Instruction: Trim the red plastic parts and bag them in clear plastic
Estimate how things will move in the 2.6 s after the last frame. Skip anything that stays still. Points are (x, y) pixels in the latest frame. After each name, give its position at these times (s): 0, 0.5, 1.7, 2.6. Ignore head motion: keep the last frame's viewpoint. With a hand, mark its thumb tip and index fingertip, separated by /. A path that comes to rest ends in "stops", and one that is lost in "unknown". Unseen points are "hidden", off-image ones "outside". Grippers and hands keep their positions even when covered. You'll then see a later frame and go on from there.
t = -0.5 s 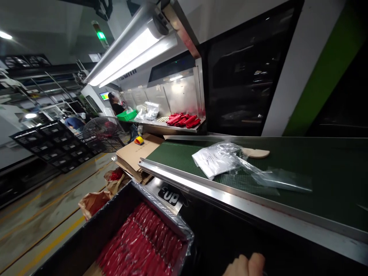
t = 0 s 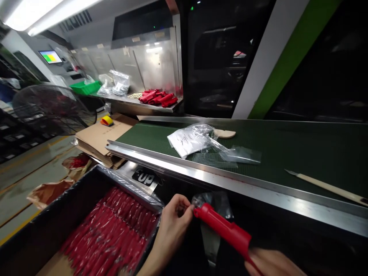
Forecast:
small clear plastic bag: (206, 205) (192, 206) (183, 212) (184, 221)
left hand: (192, 204)/(189, 209) (194, 215)/(200, 217) (184, 229)/(187, 227) (197, 238)/(200, 237)

